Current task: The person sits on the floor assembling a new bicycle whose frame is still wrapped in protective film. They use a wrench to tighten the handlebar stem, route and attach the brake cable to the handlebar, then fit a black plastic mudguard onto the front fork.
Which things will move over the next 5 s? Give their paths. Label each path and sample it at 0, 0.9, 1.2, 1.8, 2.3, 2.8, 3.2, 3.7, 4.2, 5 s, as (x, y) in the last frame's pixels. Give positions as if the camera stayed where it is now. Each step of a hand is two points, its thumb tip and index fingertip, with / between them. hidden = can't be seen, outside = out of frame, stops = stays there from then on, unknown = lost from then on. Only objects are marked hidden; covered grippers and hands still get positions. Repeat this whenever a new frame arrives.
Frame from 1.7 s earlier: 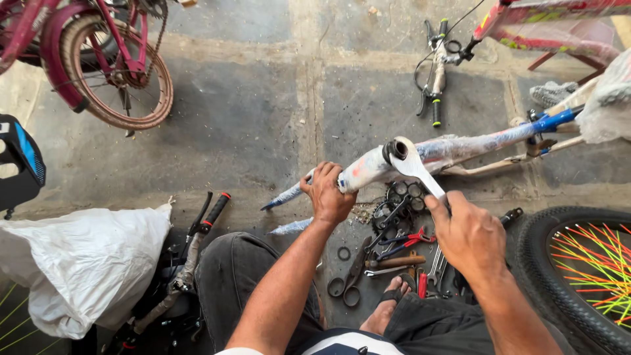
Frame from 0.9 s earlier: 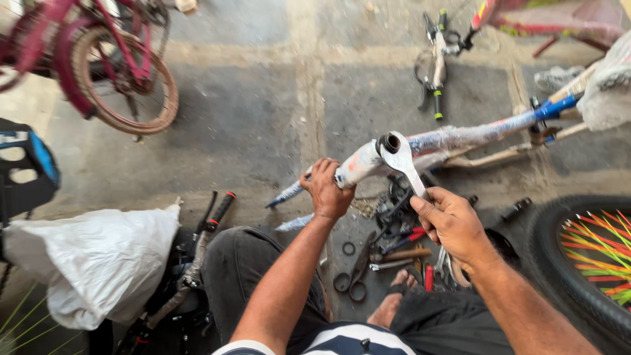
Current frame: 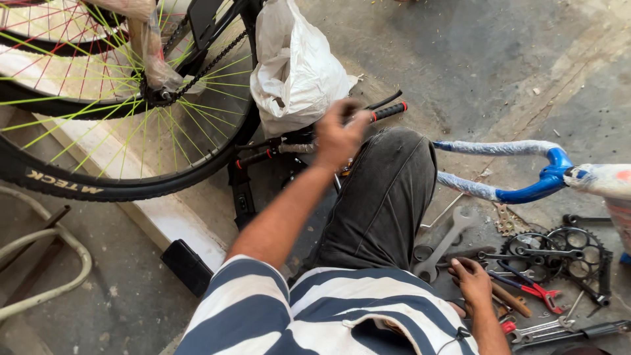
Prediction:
wrapped handlebar with black-red grips and brake cables: (314, 148) (317, 167) (306, 145) (604, 144) outside outside outside outside outside outside
blue film-wrapped bicycle frame with fork: (611, 185) (611, 185) (611, 185) (611, 185) (611, 185) (611, 185) (611, 185) (611, 185) outside outside
left hand: (365, 115)/(358, 107) (316, 166)/(317, 160) (304, 168)/(306, 158) outside outside outside unknown
right hand: (452, 254)/(453, 252) (460, 260)/(472, 252) (493, 249)/(502, 238) outside outside outside outside outside outside outside

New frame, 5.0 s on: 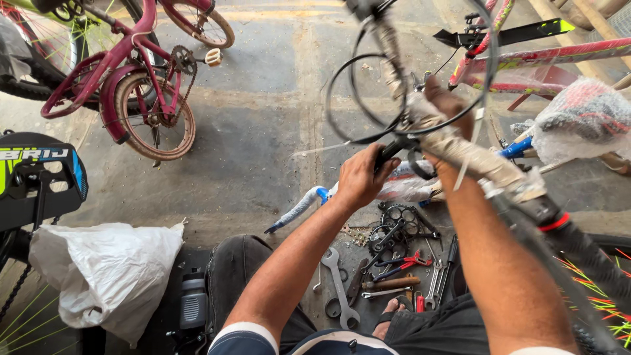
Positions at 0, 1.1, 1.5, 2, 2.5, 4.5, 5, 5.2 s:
wrapped handlebar with black-red grips and brake cables: (426, 118) (379, 134) (382, 134) (374, 135) (380, 132) (377, 136) (377, 131) (377, 129)
blue film-wrapped bicycle frame with fork: (419, 170) (476, 162) (480, 161) (481, 159) (478, 163) (485, 160) (472, 162) (467, 163)
left hand: (398, 162)/(385, 150) (375, 165)/(371, 164) (376, 164)/(369, 163) (375, 166)/(368, 165) (377, 165)/(372, 163) (379, 165)/(381, 155) (379, 162)/(381, 149) (381, 162)/(379, 151)
right hand: (435, 80)/(416, 99) (408, 134)/(403, 118) (414, 145)/(415, 134) (421, 118)/(417, 110) (405, 123)/(412, 124) (408, 122)/(421, 125) (405, 111)/(413, 115) (403, 113)/(419, 125)

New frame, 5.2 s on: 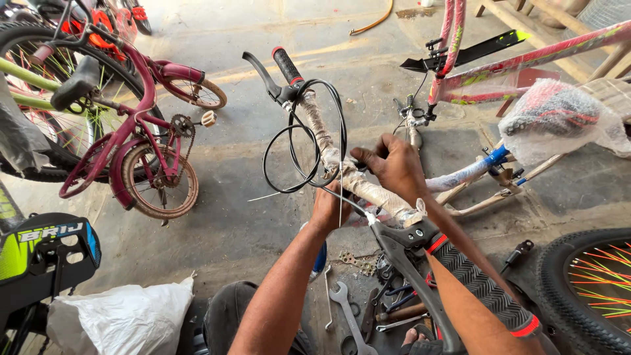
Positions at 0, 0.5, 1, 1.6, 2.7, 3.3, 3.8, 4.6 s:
wrapped handlebar with black-red grips and brake cables: (341, 168) (340, 166) (340, 167) (341, 169) (336, 175) (324, 179) (305, 178) (267, 191)
blue film-wrapped bicycle frame with fork: (439, 183) (439, 184) (448, 183) (451, 183) (449, 182) (435, 184) (408, 194) (409, 192)
left hand: (357, 195)/(354, 185) (357, 195)/(353, 188) (357, 196)/(351, 188) (359, 196)/(352, 189) (354, 197)/(352, 185) (357, 204)/(353, 183) (347, 208)/(342, 193) (312, 202)/(316, 203)
right hand: (360, 151)/(379, 157) (361, 157)/(375, 160) (379, 144)/(371, 144) (376, 160)/(367, 148) (381, 160)/(373, 146) (362, 160)/(363, 154) (436, 173)/(433, 175) (403, 277)/(412, 269)

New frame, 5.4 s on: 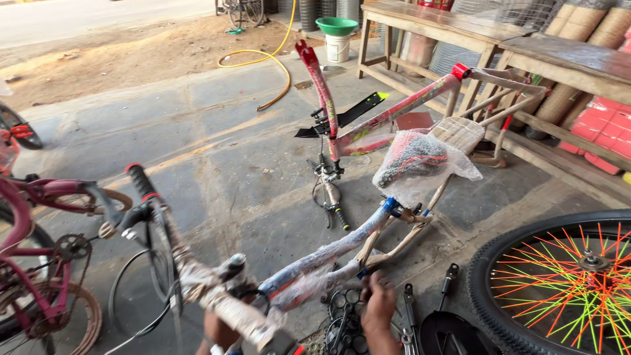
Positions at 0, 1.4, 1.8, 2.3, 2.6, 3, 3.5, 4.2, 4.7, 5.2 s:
wrapped handlebar with black-red grips and brake cables: (200, 281) (231, 281) (235, 282) (236, 280) (238, 282) (238, 283) (241, 283) (233, 285) (230, 283) (240, 287)
small silver spanner: (367, 283) (271, 250) (277, 257) (271, 247) (286, 258) (281, 258) (275, 254) (267, 272) (280, 249) (273, 269)
blue film-wrapped bicycle frame with fork: (325, 254) (336, 251) (338, 248) (337, 250) (341, 248) (338, 250) (340, 249) (328, 254) (338, 249) (327, 252)
left hand: (239, 293)/(238, 283) (248, 303)/(260, 286) (248, 304)/(263, 286) (249, 304)/(262, 286) (250, 299)/(263, 284) (253, 301)/(263, 287) (258, 297)/(264, 284) (255, 298)/(257, 282) (251, 298)/(261, 283) (257, 298)/(256, 281)
right hand: (369, 274)/(371, 271) (296, 233)/(291, 229) (310, 247)/(310, 239) (289, 230)/(284, 226) (317, 261)/(318, 259) (304, 250)/(304, 247) (303, 239)/(300, 237) (296, 276)/(303, 272) (301, 238)/(301, 231) (301, 276)/(299, 271)

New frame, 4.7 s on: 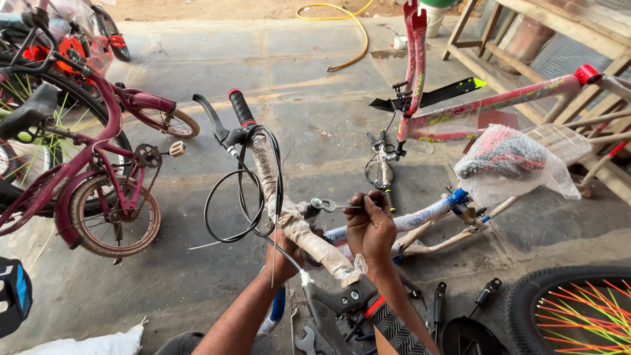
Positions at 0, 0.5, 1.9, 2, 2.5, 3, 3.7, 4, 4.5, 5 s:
wrapped handlebar with black-red grips and brake cables: (291, 222) (297, 228) (283, 209) (284, 208) (297, 224) (294, 223) (289, 223) (291, 222) (291, 223) (292, 227)
small silver spanner: (345, 206) (334, 222) hidden hidden (355, 209) (344, 205) (327, 199) (318, 201) (327, 197) (319, 203)
blue film-wrapped bicycle frame with fork: (402, 223) (387, 222) (385, 230) (387, 231) (398, 229) stops
left hand: (306, 241)/(318, 231) (310, 243)/(312, 228) (297, 229)/(299, 226) (303, 237)/(299, 226) outside outside outside outside outside outside
right hand: (368, 201)/(370, 194) (360, 236)/(359, 231) (347, 261)/(345, 248) (347, 256)/(342, 242) (360, 209)/(358, 217) (324, 192)/(327, 193) (328, 190)/(331, 194) (321, 197)/(323, 192) (329, 199)/(331, 200) (319, 208)/(321, 195)

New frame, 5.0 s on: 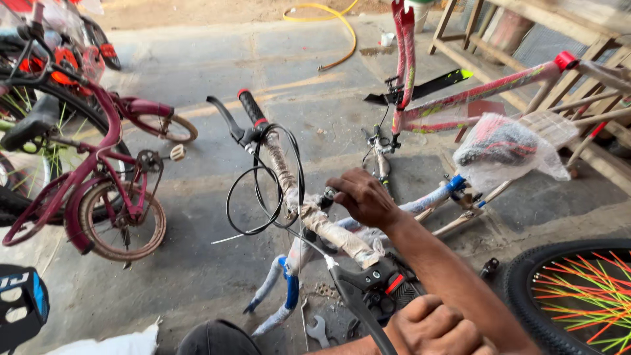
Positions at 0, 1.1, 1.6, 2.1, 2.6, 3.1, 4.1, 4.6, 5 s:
small silver spanner: (331, 193) (324, 193) (326, 193) (329, 193) (332, 193) (339, 194) (339, 188) (330, 194) (353, 161)
left hand: (475, 331)/(476, 344) (481, 349)/(458, 344) (478, 345)/(478, 348) (479, 346)/(493, 343) (459, 342)/(480, 334) outside (454, 353)/(473, 345) (449, 350)/(473, 345) (483, 352)/(475, 347)
right hand: (332, 198)/(332, 186) (324, 197)/(337, 198) (331, 181)/(333, 186) (325, 179)/(330, 188) (325, 197)/(331, 187) (339, 183)/(340, 191) (328, 191)/(330, 198) (329, 200)/(331, 188) (359, 164)/(357, 175)

